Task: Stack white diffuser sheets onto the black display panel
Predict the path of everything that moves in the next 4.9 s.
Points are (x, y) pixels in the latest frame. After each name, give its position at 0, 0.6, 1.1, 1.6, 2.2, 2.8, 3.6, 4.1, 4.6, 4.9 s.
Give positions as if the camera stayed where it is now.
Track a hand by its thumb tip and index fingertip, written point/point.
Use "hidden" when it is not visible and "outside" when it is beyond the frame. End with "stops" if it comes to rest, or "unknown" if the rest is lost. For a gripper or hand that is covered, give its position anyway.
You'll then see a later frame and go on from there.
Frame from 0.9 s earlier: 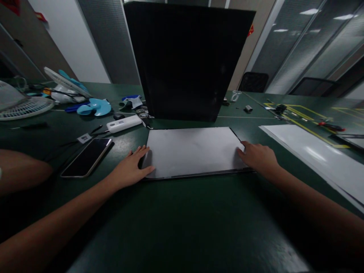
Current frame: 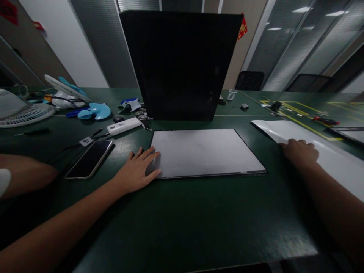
glossy white sheet: (313, 152) (222, 119) (204, 152) (201, 153) (201, 153) hidden hidden hidden hidden hidden
matte white diffuser sheet: hidden (310, 150) (310, 150) (310, 150) (309, 144) (203, 151) (199, 154) stops
matte white diffuser sheet: hidden hidden hidden hidden (323, 155) (323, 155) (323, 155) (316, 150) (263, 126) (223, 150)
left hand: (160, 171)/(158, 153) (160, 169)/(158, 153) (161, 170)/(157, 148) (161, 172)/(158, 157) (161, 172)/(159, 156) (160, 170)/(157, 148) (151, 163)/(161, 156) (158, 166)/(161, 156) stops
right hand: (280, 143)/(288, 144) (246, 141)/(244, 132) (219, 177)/(206, 160) (275, 139)/(291, 133) (279, 136)/(280, 134) (223, 169)/(211, 164) (276, 139)/(289, 137) (274, 143)/(280, 142) (266, 134)/(265, 127) (226, 166)/(217, 156)

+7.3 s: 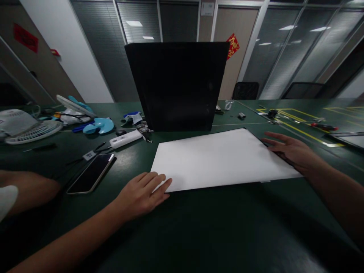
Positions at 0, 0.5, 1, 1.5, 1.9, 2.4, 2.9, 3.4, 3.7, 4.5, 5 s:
black display panel: (215, 161) (261, 189) (280, 184) (281, 173) (281, 173) (281, 173) (281, 174) (259, 180) (210, 174) (200, 165) (200, 165)
matte white diffuser sheet: hidden hidden hidden hidden hidden hidden (261, 154) (280, 152) stops
matte white diffuser sheet: hidden hidden hidden hidden hidden (276, 161) (294, 155) hidden hidden hidden (331, 158)
matte white diffuser sheet: (215, 159) (264, 186) (282, 180) (289, 167) (298, 161) (324, 156) (324, 156) (324, 156) (324, 156) (274, 145) (211, 160)
left hand: (166, 193)/(171, 181) (191, 185)/(198, 180) (218, 169)/(231, 166) (231, 165)/(248, 166) (232, 163)/(241, 160) (227, 160)/(232, 156) (228, 163)/(238, 159) (202, 190)/(216, 179) (160, 203)/(180, 188) (165, 193)/(169, 171) (163, 189)/(153, 158)

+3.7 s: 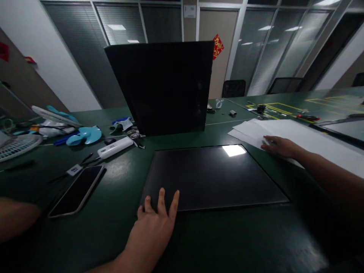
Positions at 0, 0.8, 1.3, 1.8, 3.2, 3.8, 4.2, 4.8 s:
black display panel: (208, 176) (198, 168) stops
matte white diffuser sheet: (264, 144) (264, 144) (264, 144) (264, 144) (264, 144) (264, 144) (264, 144) (279, 143)
matte white diffuser sheet: hidden hidden (320, 148) (320, 148) (248, 126) (198, 168) stops
matte white diffuser sheet: (310, 146) (266, 139) (207, 161) (195, 167) (195, 167) hidden hidden hidden
left hand: (158, 214)/(178, 195) (162, 203)/(164, 178) (159, 198)/(146, 165) (161, 201)/(158, 179) (159, 201)/(157, 176) (144, 183)/(140, 163) (151, 189)/(153, 176) (151, 189)/(154, 178)
right hand: (263, 144)/(265, 138) (266, 136)/(272, 138) (217, 179)/(208, 164) (254, 140)/(262, 132) (236, 152)/(231, 147) (219, 189)/(207, 184) (240, 145)/(238, 138) (251, 140)/(256, 141)

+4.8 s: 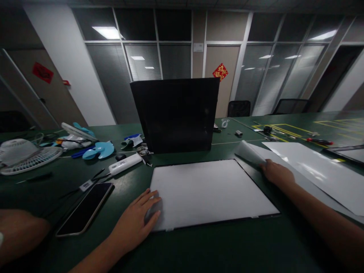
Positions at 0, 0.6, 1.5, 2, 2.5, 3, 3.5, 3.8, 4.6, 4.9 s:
matte white diffuser sheet: (290, 173) (285, 173) (215, 195) (207, 192) (206, 191) (206, 191) (206, 191) (206, 191) hidden hidden
glossy white sheet: (321, 171) (321, 171) (321, 171) (321, 171) (321, 171) (312, 173) (303, 166) (247, 114) (204, 193) (206, 200)
left hand: (157, 213)/(160, 201) (156, 213)/(160, 201) (160, 220)/(162, 194) (156, 212)/(162, 199) (163, 228)/(164, 199) (163, 229)/(163, 195) (166, 230)/(162, 195) (166, 231)/(159, 189) (166, 230)/(148, 180) (165, 233)/(163, 199)
right hand: (260, 164)/(265, 165) (261, 164)/(267, 169) (215, 229)/(201, 196) (232, 176)/(233, 169) (256, 164)/(259, 158) (287, 168)/(298, 167) (297, 163)/(304, 165) (274, 162)/(274, 152) (234, 203)/(226, 194) (231, 196)/(226, 191)

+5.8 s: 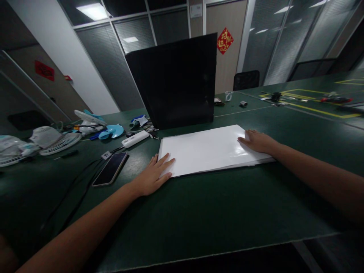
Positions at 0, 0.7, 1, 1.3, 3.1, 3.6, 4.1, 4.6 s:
black display panel: (208, 152) (208, 152) (208, 152) (209, 152) (289, 162) (295, 161) (257, 165) (222, 161)
glossy white sheet: (209, 149) (209, 149) (209, 149) (209, 149) (289, 152) (301, 136) (327, 132) (318, 127)
right hand: (237, 139)/(243, 135) (237, 139)/(242, 136) (239, 135)/(248, 138) (238, 136)/(246, 142) (304, 165)/(283, 152) (272, 148)/(259, 139) (309, 132)/(306, 132) (301, 130)/(306, 126)

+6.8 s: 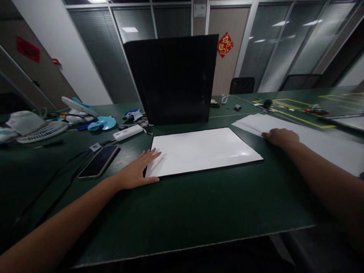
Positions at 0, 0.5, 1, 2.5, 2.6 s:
matte white diffuser sheet: (299, 139) (271, 132) (207, 148) (197, 151) (197, 151)
matte white diffuser sheet: hidden (308, 140) (308, 140) (268, 132) (251, 135)
right hand: (264, 135)/(272, 136) (244, 134)/(244, 130) (217, 160)/(207, 147) (248, 132)/(251, 132) (234, 142)/(233, 140)

